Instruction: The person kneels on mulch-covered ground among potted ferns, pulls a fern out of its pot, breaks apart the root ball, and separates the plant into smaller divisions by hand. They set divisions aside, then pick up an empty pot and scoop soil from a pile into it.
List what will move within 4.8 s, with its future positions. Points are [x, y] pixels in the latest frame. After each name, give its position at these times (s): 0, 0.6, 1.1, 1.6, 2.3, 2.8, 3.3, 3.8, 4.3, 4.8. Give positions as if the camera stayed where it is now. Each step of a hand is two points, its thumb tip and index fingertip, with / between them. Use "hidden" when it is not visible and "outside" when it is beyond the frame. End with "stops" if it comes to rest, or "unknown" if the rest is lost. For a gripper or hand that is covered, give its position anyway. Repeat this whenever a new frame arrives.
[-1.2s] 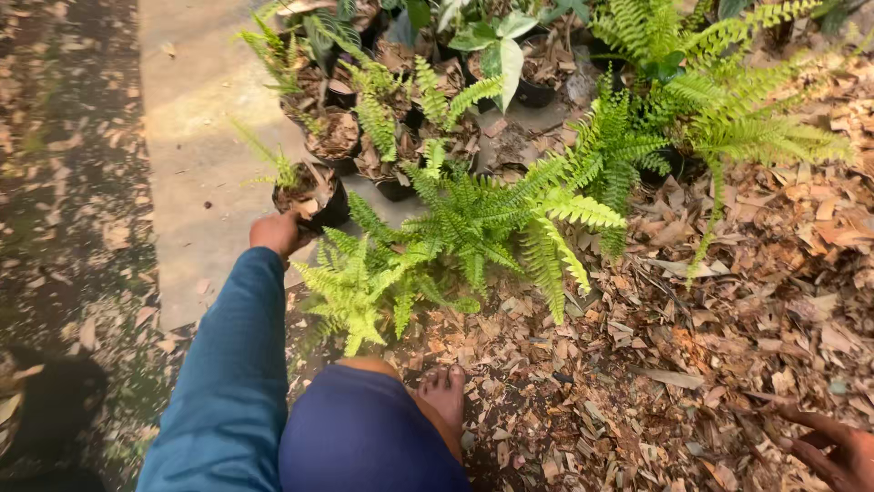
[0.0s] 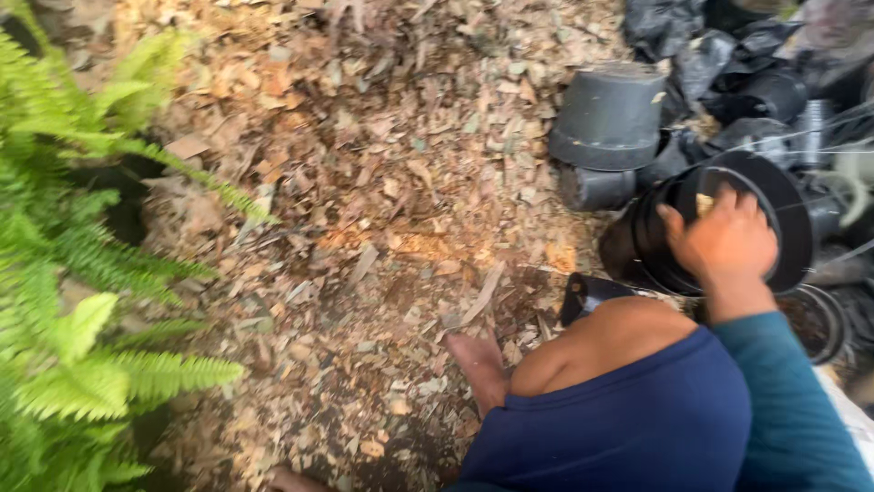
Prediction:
black hanging pot with rice husks: [731, 223] [630, 130] [501, 158] [398, 199] [372, 187] stops
right hand: [670, 207]/[728, 186] [620, 203]/[638, 192] [494, 215]/[498, 207] [436, 261]/[422, 253] outside [353, 38]/outside outside [428, 106]/[393, 82] [477, 61]/[503, 62] [495, 69]/[514, 86]

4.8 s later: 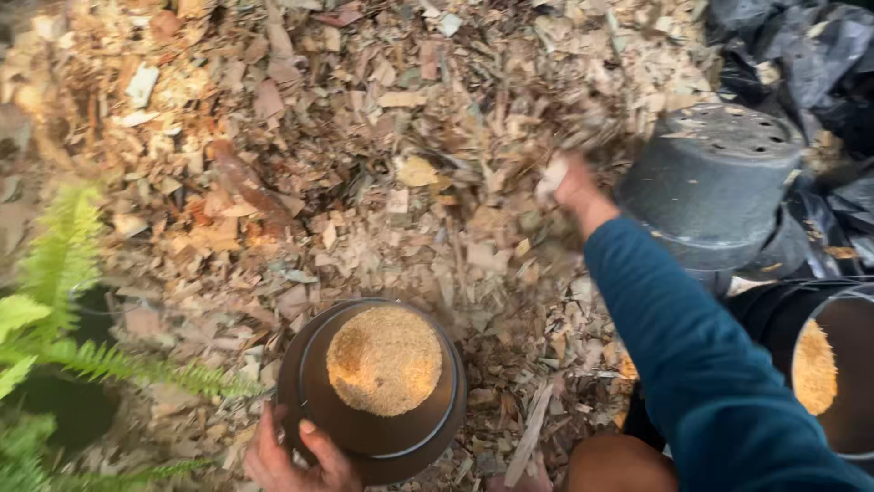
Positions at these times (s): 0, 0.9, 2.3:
large dark gray plastic pot: [713, 184] [792, 90] [793, 98]
small dark gray plastic pot: [710, 280] [710, 280] [779, 257]
left hand: [306, 417]/[266, 403] [311, 433]/[267, 423] [316, 435]/[267, 422]
right hand: [531, 141]/[557, 148] [813, 149]/outside [810, 260]/[834, 242]

